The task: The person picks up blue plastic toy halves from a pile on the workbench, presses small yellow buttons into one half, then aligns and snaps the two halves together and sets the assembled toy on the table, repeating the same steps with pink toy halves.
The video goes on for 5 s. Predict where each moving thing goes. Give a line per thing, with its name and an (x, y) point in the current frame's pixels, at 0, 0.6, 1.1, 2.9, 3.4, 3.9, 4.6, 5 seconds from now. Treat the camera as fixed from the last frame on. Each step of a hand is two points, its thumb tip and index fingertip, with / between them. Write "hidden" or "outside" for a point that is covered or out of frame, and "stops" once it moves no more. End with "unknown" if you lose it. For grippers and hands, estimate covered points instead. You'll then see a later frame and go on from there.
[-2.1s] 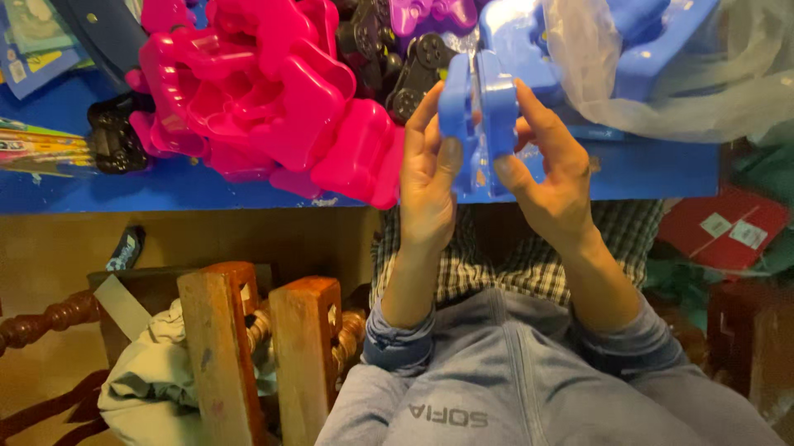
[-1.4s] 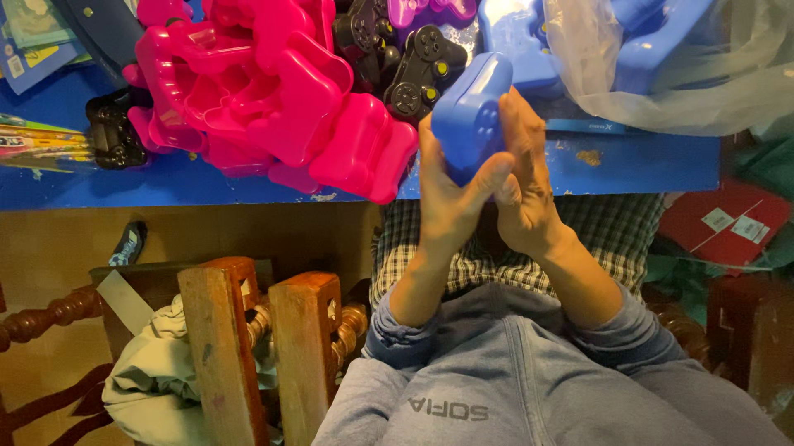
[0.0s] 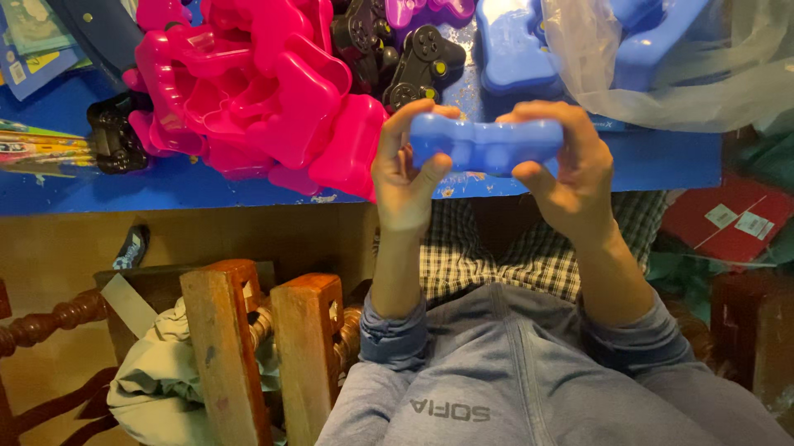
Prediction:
blue controller front half with yellow buttons: (486, 149) (482, 123) (490, 117) hidden hidden hidden hidden hidden
blue controller back half: (486, 130) (485, 139) (495, 144) hidden hidden hidden hidden hidden
blue controller back half: (516, 45) (516, 45) (516, 45) (516, 45) (516, 45) (516, 45) (497, 46) (464, 89)
translucent plastic bag: (670, 64) (670, 64) (670, 64) hidden hidden (654, 49) stops
left hand: (440, 155)/(424, 103) (420, 121)/(444, 112) (403, 127)/(441, 111) unknown
right hand: (511, 177)/(525, 112) (515, 157)/(536, 78) (563, 121)/(531, 73) unknown

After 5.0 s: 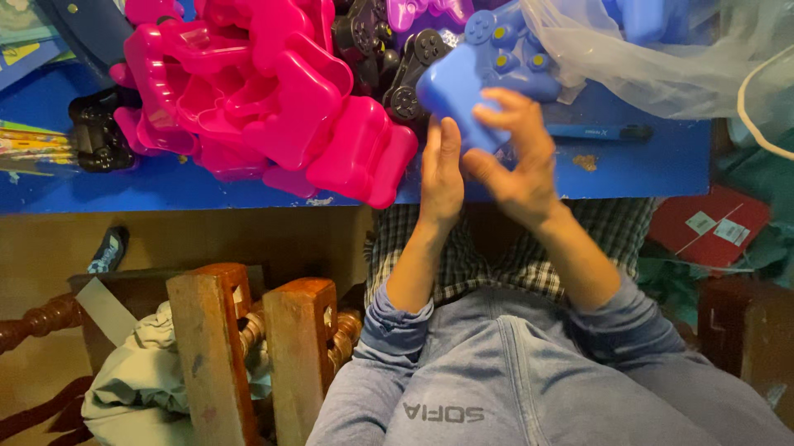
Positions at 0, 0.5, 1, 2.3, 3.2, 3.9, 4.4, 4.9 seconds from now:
blue controller back half: (465, 94) (501, 116) (503, 120) (520, 124) (489, 131) (498, 99) (522, 105) (508, 109)
blue controller front half with yellow buttons: hidden hidden (482, 125) (429, 135) (421, 131) (469, 104) (438, 125) (434, 124)
left hand: (444, 125)/(453, 95) (443, 137)/(453, 119) (481, 143)/(472, 121) (424, 147)/(419, 126) (443, 165)/(385, 113) (477, 152)/(458, 109) (429, 147)/(438, 104) (426, 151)/(435, 111)
right hand: (470, 156)/(487, 108) (537, 122)/(510, 109) (526, 129)/(508, 105) (544, 161)/(531, 112) (515, 140)/(500, 116) (531, 145)/(539, 83) (563, 108)/(521, 84) (552, 120)/(501, 97)

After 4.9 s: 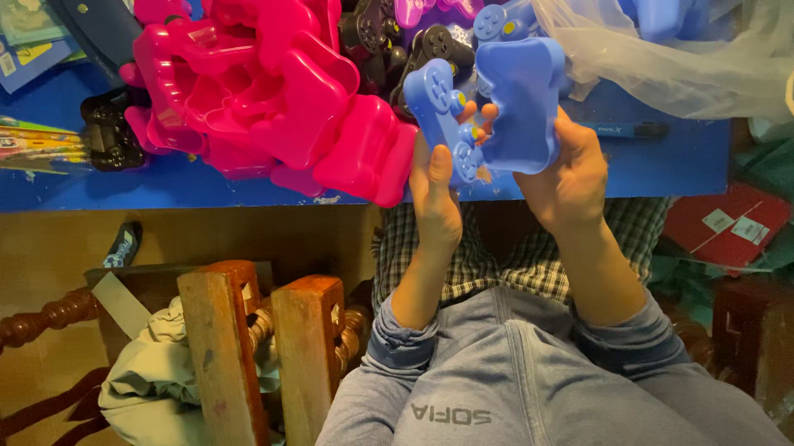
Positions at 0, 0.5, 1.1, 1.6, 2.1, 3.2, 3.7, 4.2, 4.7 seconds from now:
blue controller back half: (520, 104) (524, 104) (526, 104) (568, 90) (564, 91) (528, 115) (518, 100) (519, 122) (499, 140)
blue controller front half with yellow buttons: (443, 120) (431, 123) (431, 123) (469, 135) (488, 132) (493, 141) (511, 136) (456, 139) (473, 136)
left hand: (435, 147)/(444, 107) (394, 146)/(437, 109) (389, 145)/(441, 113) (509, 153)/(434, 105) (476, 152)/(426, 97) (455, 156)/(472, 137) (493, 181)/(487, 119) (469, 156)/(446, 103) (449, 147)/(477, 134)
right hand: (566, 115)/(513, 91) (573, 103)/(510, 93) (576, 100)/(515, 92) (553, 156)/(590, 84) (586, 145)/(605, 79) (574, 133)/(531, 100) (568, 124)/(527, 100) (526, 164)/(531, 90) (509, 163)/(474, 162)

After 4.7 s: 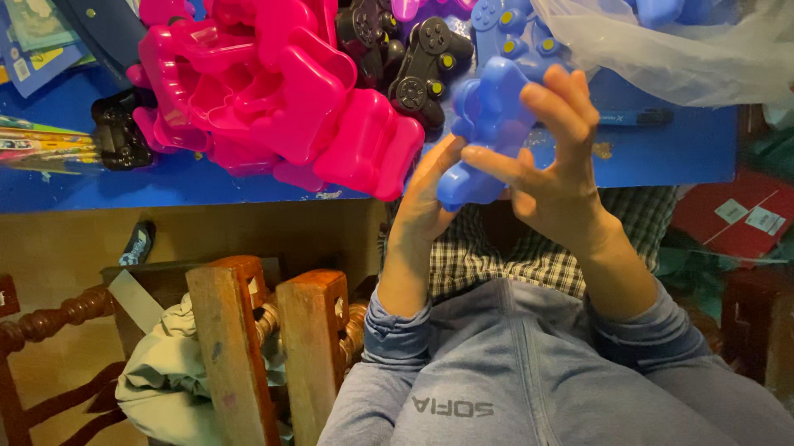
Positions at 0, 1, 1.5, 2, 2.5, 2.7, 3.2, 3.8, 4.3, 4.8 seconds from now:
blue controller back half: (500, 130) (513, 125) (517, 126) (515, 132) (516, 121) (478, 110) (502, 119) (509, 121) hidden hidden
blue controller front half with yellow buttons: (474, 126) (490, 125) (494, 127) (494, 132) (490, 121) (499, 121) (514, 135) (518, 141) hidden hidden
left hand: (451, 139)/(479, 125) (496, 141)/(479, 92) (499, 146)/(480, 95) (483, 143)/(476, 98) (496, 148)/(455, 88) (513, 159)/(429, 92) (506, 176)/(465, 115) (495, 169)/(457, 104) (461, 143)/(451, 104) (461, 137)/(459, 110)
right hand: (510, 153)/(474, 152) (508, 145)/(533, 73) (506, 147)/(538, 78) (516, 147)/(539, 72) (529, 122)/(530, 58) (552, 113)/(539, 60) (575, 127)/(551, 67) (589, 128)/(577, 63) outside (494, 103)/(495, 47)

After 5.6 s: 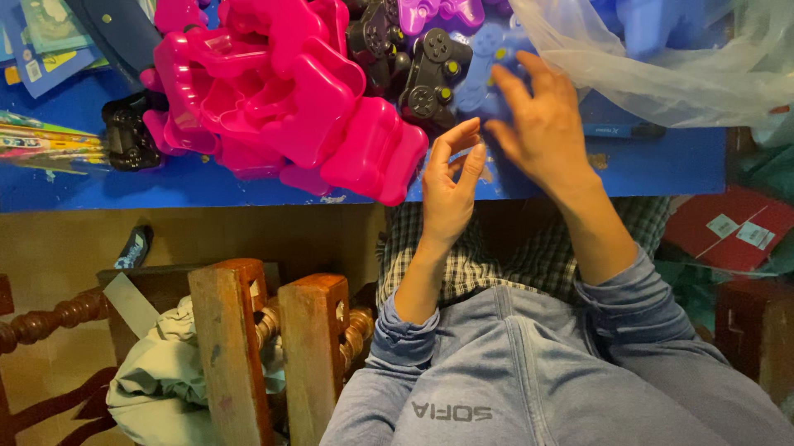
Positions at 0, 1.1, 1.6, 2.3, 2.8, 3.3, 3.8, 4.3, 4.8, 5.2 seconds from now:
blue toy controller with yellow buttons: (489, 64) (493, 47) (488, 56) stops
pink controller back half: (310, 109) (310, 109) (310, 109) (263, 126) (312, 166) (322, 193) (332, 184) (420, 176) (436, 156) (436, 160)
pink controller front half: hidden (336, 66) (336, 66) (336, 66) (336, 66) (323, 80) (418, 88) (504, 162) (523, 135) (523, 133)
left hand: (481, 148)/(476, 123) (426, 174)/(425, 163) (366, 160)/(311, 145) (279, 141)/(257, 110) (288, 184)/(313, 147) (305, 213)/(322, 175) (321, 211)/(319, 177) (415, 202)/(396, 168) (395, 173)/(416, 141) (396, 178)/(416, 142)
right hand: (497, 121)/(504, 68) (493, 101)/(492, 78) (421, 158)/(411, 128) (407, 156)/(392, 132) (391, 110)/(392, 60) (354, 67)/(344, 42) (450, 100)/(436, 89) (524, 167)/(532, 131) (540, 143)/(536, 123) (556, 147)/(533, 107)

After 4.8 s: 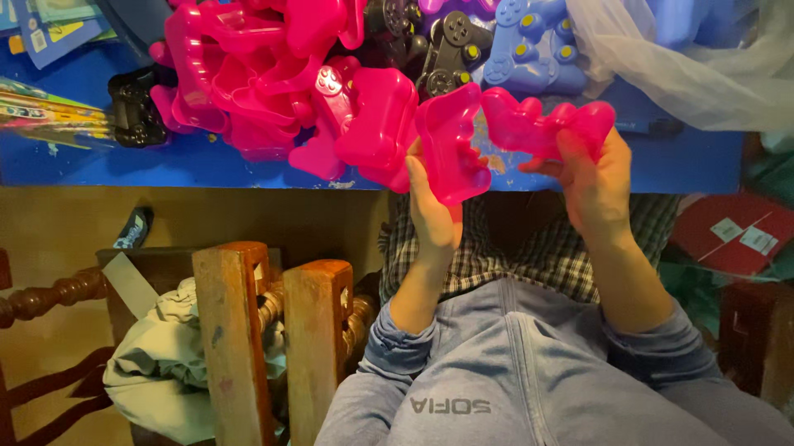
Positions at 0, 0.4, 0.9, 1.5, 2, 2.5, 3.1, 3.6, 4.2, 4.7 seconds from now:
pink controller back half: (452, 146) (452, 149) (471, 146) (497, 143) (483, 136) (496, 137) (497, 150) (461, 134) (444, 134) (444, 134)
pink controller front half: (546, 126) (547, 123) (575, 118) (659, 93) (606, 136) (507, 195) (538, 140) (495, 189) (557, 143) (542, 138)
left hand: (407, 162)/(430, 130) (409, 167)/(430, 131) (423, 145)/(475, 131) (516, 176)/(472, 138) (455, 136)/(475, 112) (455, 145)/(480, 128) (467, 140)/(487, 115) (432, 136)/(440, 108) (415, 147)/(415, 114) (417, 158)/(411, 124)
right hand: (561, 136)/(557, 116) (580, 140)/(556, 98) (561, 157)/(570, 97) (671, 127)/(637, 84) (613, 171)/(565, 134) (525, 225)/(514, 184) (532, 178)/(529, 125) (506, 228)/(494, 175) (596, 147)/(524, 152) (597, 127)/(523, 132)

